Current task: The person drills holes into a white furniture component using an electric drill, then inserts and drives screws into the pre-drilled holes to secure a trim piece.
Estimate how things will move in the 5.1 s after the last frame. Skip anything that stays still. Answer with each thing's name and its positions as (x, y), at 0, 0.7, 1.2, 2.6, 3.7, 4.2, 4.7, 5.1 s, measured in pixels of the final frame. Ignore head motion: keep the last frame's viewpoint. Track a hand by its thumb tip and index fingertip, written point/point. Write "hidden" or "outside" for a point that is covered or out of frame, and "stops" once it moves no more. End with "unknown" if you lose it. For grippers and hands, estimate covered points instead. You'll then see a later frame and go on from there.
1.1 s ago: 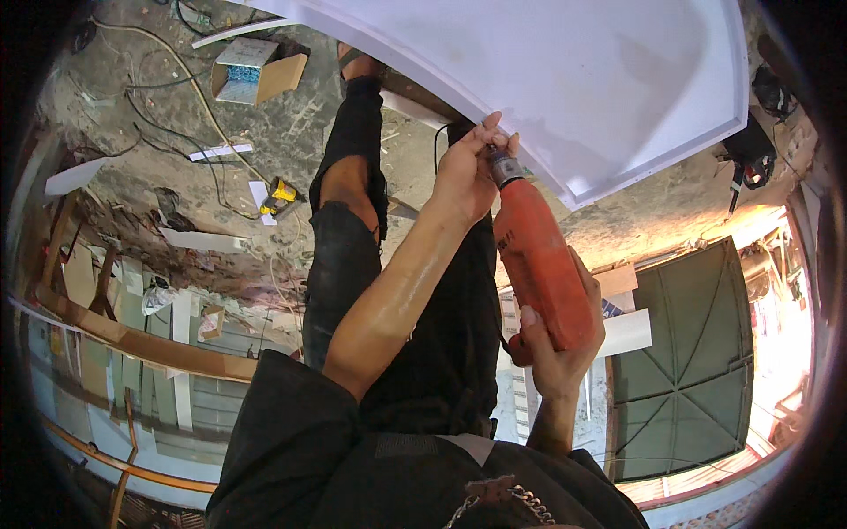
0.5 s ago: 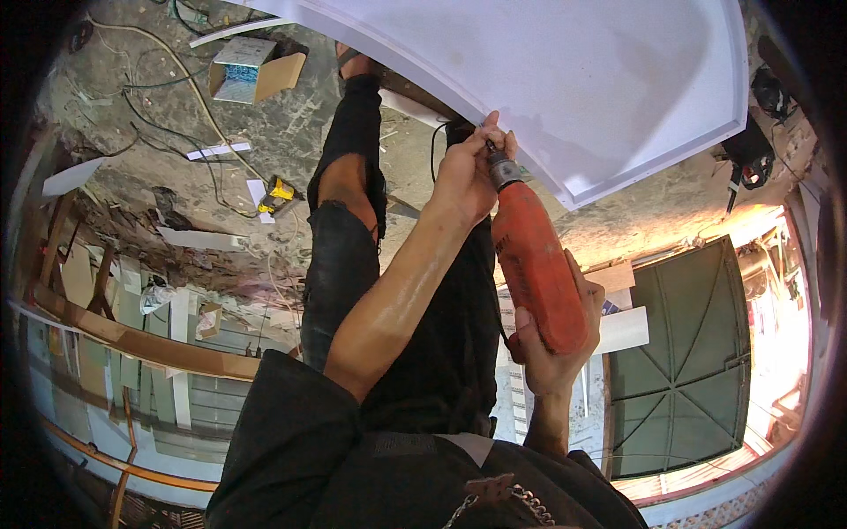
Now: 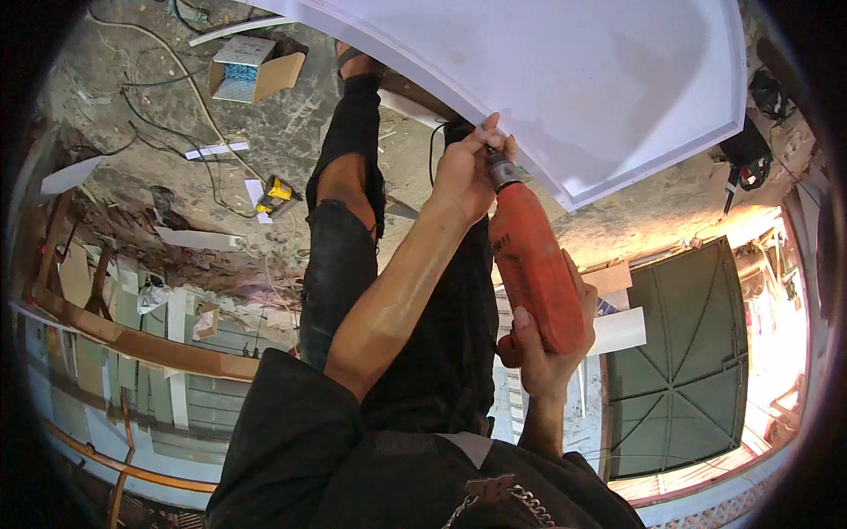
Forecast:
left hand: (493, 136)/(493, 118) (493, 135)/(497, 117) (492, 132)/(500, 120) (492, 133)/(496, 119) (478, 124)/(499, 121) (477, 123)/(498, 119) (474, 125)/(500, 119) (453, 134)/(471, 130)
right hand: (515, 314)/(566, 259) (511, 314)/(560, 261) (513, 312)/(563, 260) (514, 309)/(562, 260) (526, 307)/(566, 262) (523, 304)/(568, 253) (518, 304)/(566, 253) (523, 296)/(567, 245)

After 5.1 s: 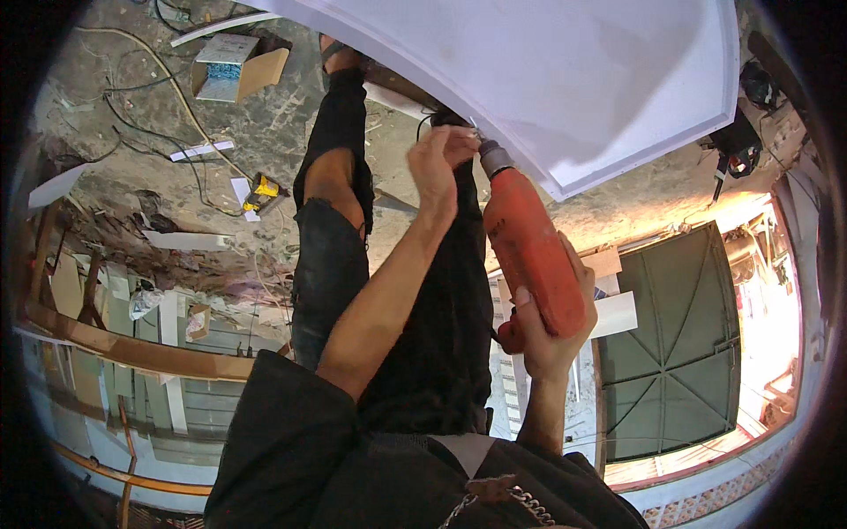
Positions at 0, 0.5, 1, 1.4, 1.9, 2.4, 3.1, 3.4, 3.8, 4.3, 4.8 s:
red electric drill: (531, 247) (528, 239) (527, 230) (526, 228) (520, 222) (508, 224) (522, 218) (524, 213) (510, 316) (428, 314) (408, 291)
left hand: (447, 129)/(464, 125) (441, 102)/(468, 92) (442, 96)/(467, 96) (443, 94)/(466, 95) (448, 93)/(467, 94) (447, 98)/(464, 91) (450, 97)/(469, 94) (447, 97)/(468, 93) (441, 103)/(467, 94) outside/(503, 454) (391, 511)/(500, 476)
right hand: (520, 292)/(563, 242) (511, 285)/(554, 223) (519, 277)/(554, 217) (516, 275)/(554, 217) (507, 270)/(550, 206) (505, 278)/(534, 204) (528, 275)/(543, 199) (537, 265)/(548, 190) (493, 363)/(544, 316) (411, 328)/(444, 299) (395, 308)/(420, 291)

